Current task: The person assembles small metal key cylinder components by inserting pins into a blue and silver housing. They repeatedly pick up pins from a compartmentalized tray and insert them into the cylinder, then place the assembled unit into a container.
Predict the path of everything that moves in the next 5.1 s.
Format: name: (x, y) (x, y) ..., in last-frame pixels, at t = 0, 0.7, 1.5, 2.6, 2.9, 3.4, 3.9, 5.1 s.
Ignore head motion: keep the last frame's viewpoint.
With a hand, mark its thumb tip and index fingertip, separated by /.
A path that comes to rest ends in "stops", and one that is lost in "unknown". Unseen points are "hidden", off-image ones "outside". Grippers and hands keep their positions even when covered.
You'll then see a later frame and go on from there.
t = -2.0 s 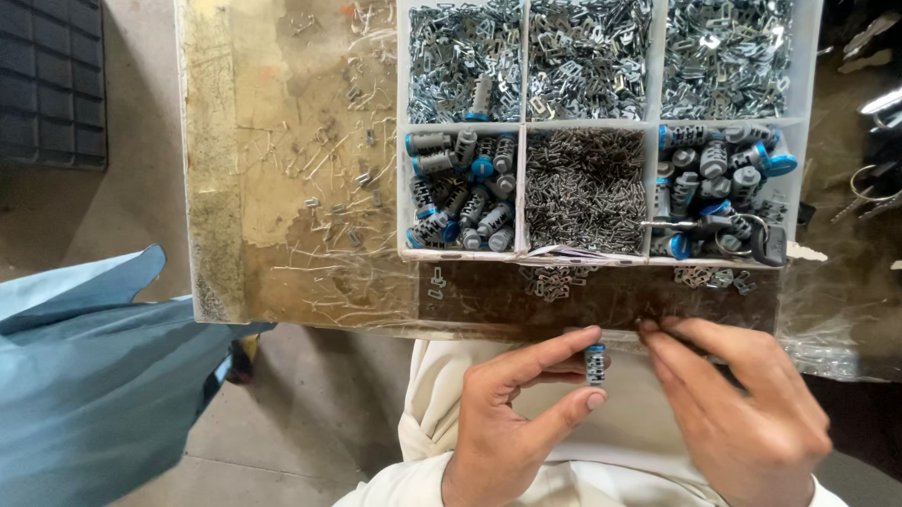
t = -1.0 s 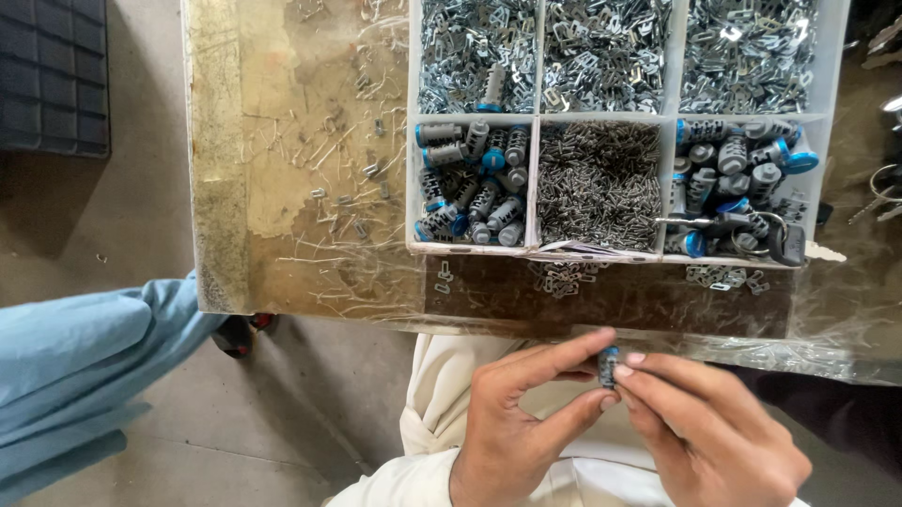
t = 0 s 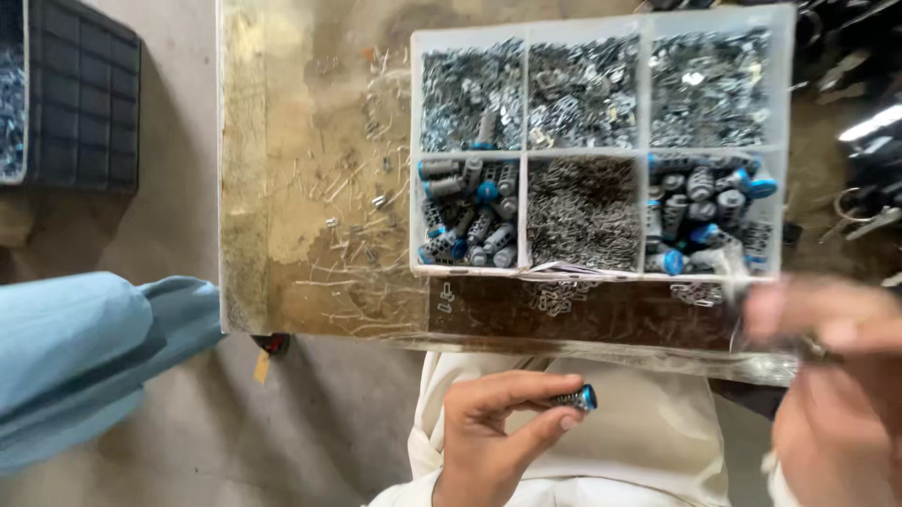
grey lock cylinder with blue cap: (572, 399) (579, 394) (586, 412) (582, 411) (577, 412) (585, 414) (581, 420) (597, 416)
black-headed keys on a ring: (796, 338) (655, 408) (655, 431) (655, 427) (639, 443) (651, 440) (646, 448) (647, 463)
left hand: (573, 417)/(575, 380) (578, 407)/(582, 376) (582, 421)/(591, 399) (573, 422)/(578, 401) (576, 418)/(582, 396) (576, 432)/(586, 413) (579, 431)/(583, 410) (586, 430)/(586, 405)
right hand: (759, 351)/(780, 327) (646, 402)/(650, 372) (647, 442)/(653, 411) (646, 423)/(654, 392) (638, 461)/(633, 435) (647, 440)/(658, 417) (644, 465)/(651, 437) (601, 433)/(614, 413)

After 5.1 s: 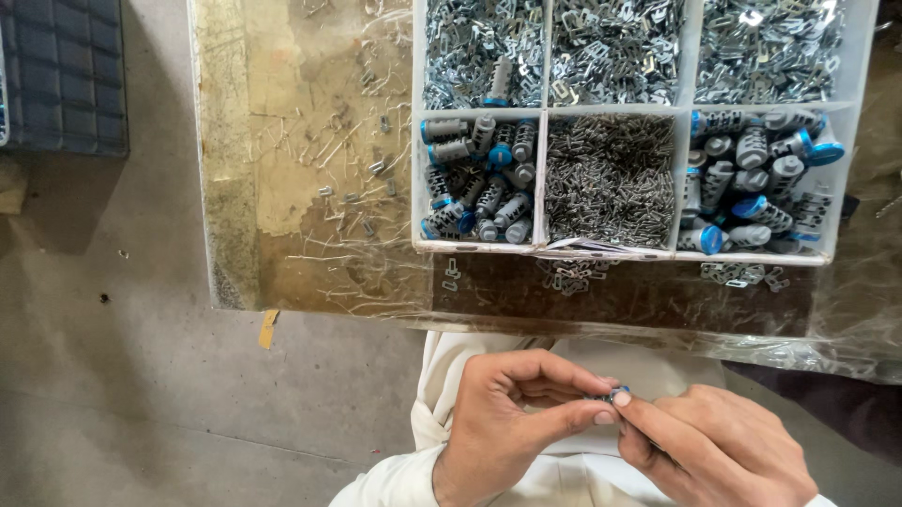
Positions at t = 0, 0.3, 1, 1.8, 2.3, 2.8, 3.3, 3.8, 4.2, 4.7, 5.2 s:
grey lock cylinder with blue cap: (612, 396) (618, 399) (612, 390) (618, 395) (603, 391) (584, 387) (584, 384) (603, 409) hidden hidden hidden
black-headed keys on a ring: (663, 442) (663, 445) (658, 431) (660, 441) (705, 431) (715, 408) (675, 412) (662, 418) (592, 469) hidden hidden
left hand: (600, 411)/(600, 384) (606, 419)/(607, 393) (605, 414)/(605, 382) (605, 417)/(608, 389) (597, 405)/(608, 373) (580, 397)/(590, 373) (581, 394)/(587, 371) (592, 414)/(599, 392) (501, 302)/(479, 262) (476, 151)/(483, 125) (588, 372)/(588, 335)
right hand: (615, 413)/(631, 393) (624, 413)/(644, 400) (613, 414)/(640, 394) (616, 406)/(648, 399) (652, 403)/(661, 385) (694, 415)/(732, 370) (686, 435)/(689, 376) (655, 419)/(659, 361) (595, 484)/(598, 479) (700, 362)/(693, 303) (645, 346)/(642, 312)

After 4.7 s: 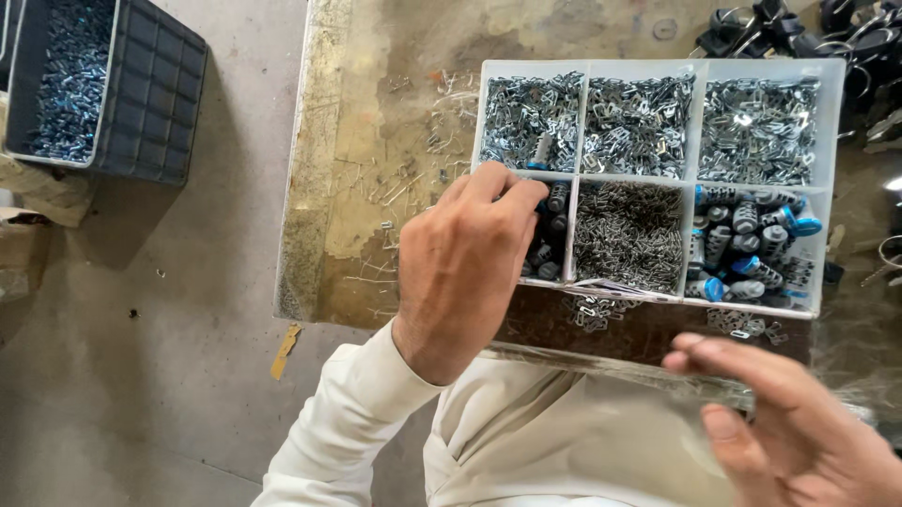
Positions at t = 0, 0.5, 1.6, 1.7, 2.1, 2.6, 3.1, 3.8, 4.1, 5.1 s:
grey lock cylinder with blue cap: hidden (631, 386) (652, 209) (655, 211) (655, 216) (660, 223) (661, 229) (663, 230) (662, 233) (655, 218)
left hand: (532, 210)/(540, 191) (610, 404)/(614, 370) (638, 236)/(668, 178) (640, 244)/(670, 182) (641, 255)/(674, 191) (642, 261)/(676, 196) (642, 262)/(680, 200) (646, 269)/(678, 198) (653, 273)/(676, 202) (645, 254)/(675, 187)
right hand: (707, 409)/(702, 357) (658, 393)/(656, 363) (678, 265)/(689, 229) (680, 269)/(687, 236) (683, 270)/(698, 248) (687, 275)/(705, 257) (691, 276)/(709, 264) (705, 266)/(715, 263) (721, 275)/(738, 268) (679, 278)/(702, 246)

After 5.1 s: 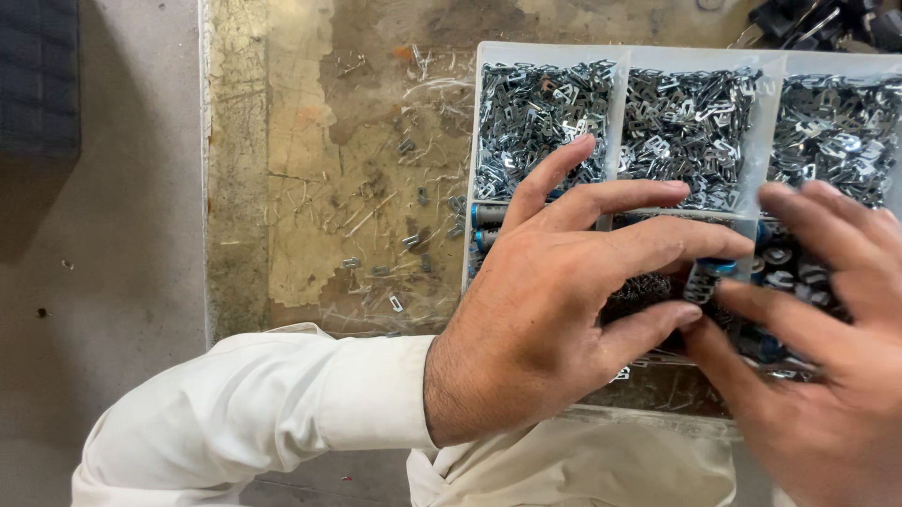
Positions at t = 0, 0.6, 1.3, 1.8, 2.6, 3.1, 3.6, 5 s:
grey lock cylinder with blue cap: (708, 282) (710, 294) (716, 295) (714, 294) (776, 348) outside (665, 492) (671, 498)
left hand: (689, 324)/(744, 247) (702, 343)/(733, 254) (706, 351)/(731, 260) (701, 344)/(728, 258) (777, 395)/(834, 295) outside outside/(664, 463) outside/(672, 462)
right hand: (710, 322)/(739, 282) (760, 310)/(761, 315) (761, 318)/(759, 307) (741, 308)/(752, 309) (779, 416)/(810, 371) outside outside outside

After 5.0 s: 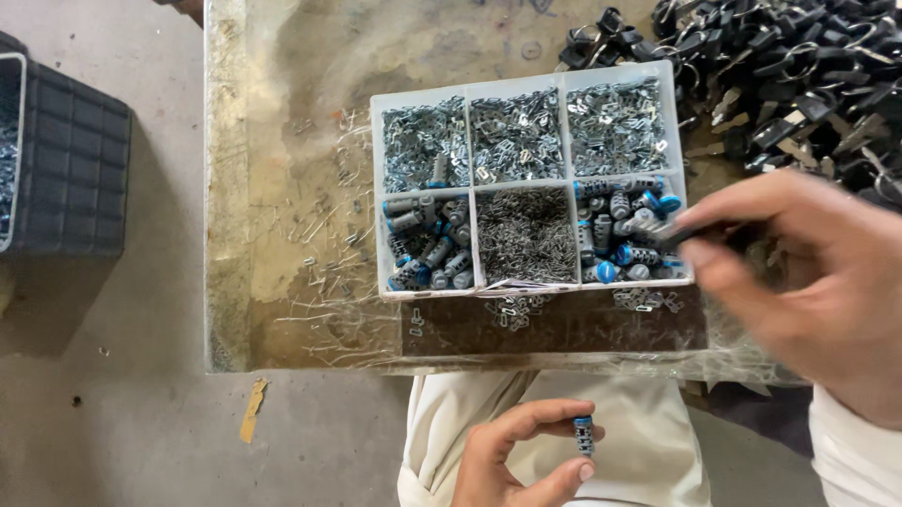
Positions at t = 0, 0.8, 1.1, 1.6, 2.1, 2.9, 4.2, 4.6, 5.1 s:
grey lock cylinder with blue cap: (584, 435) (567, 411) (571, 409) (573, 408) (570, 397) (550, 411) (467, 381) (457, 384) (472, 385)
black-headed keys on a ring: (712, 232) (654, 261) stops
left hand: (586, 468)/(583, 407) (573, 440)/(564, 384) (574, 441)/(568, 385) (574, 439)/(569, 381) (576, 429)/(567, 370) (550, 440)/(550, 379) (476, 408)/(459, 358) (470, 409)/(452, 360) (480, 414)/(466, 363)
right hand: (702, 252)/(701, 229) (676, 336)/(683, 313) (665, 346)/(670, 316) (648, 364)/(650, 325) (599, 411)/(605, 386) (571, 403)/(577, 382) (487, 386)/(480, 354) (486, 375)/(480, 339) (501, 379)/(500, 361)

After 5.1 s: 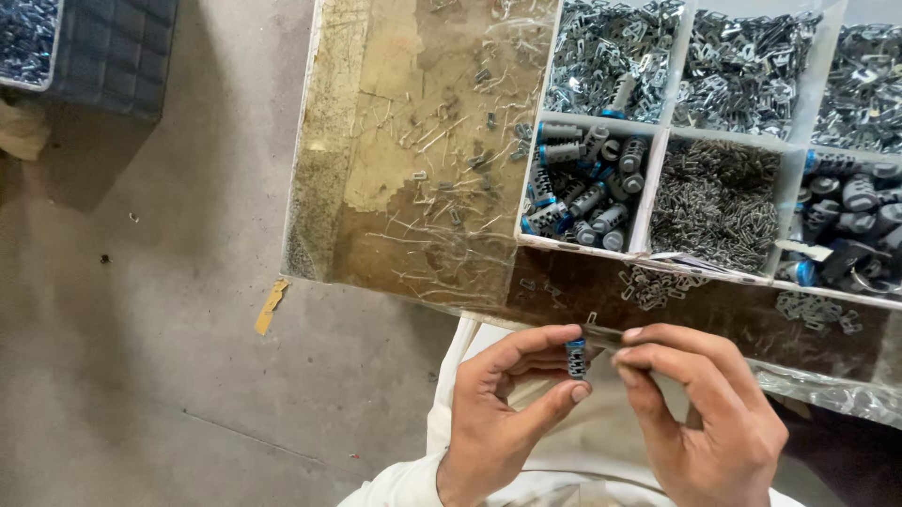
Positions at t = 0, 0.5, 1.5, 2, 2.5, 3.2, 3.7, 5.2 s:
grey lock cylinder with blue cap: (576, 359) (583, 365) (617, 377) (627, 380) (648, 387) (648, 392) (551, 350) (601, 366)
small metal lock wafer: (592, 318) (614, 378) hidden hidden hidden hidden hidden hidden
left hand: (584, 393)/(571, 333) (591, 400)/(580, 339) (623, 412)/(616, 349) (635, 417)/(626, 353) (651, 419)/(649, 357) (648, 424)/(648, 360) (560, 379)/(545, 323) (609, 402)/(598, 339)
right hand: (620, 362)/(630, 343) (622, 377)/(632, 354) (706, 347)/(720, 321) (698, 365)/(706, 344) (664, 400)/(676, 380) (663, 404)/(673, 382) (579, 347)/(582, 303) (653, 351)/(656, 318)

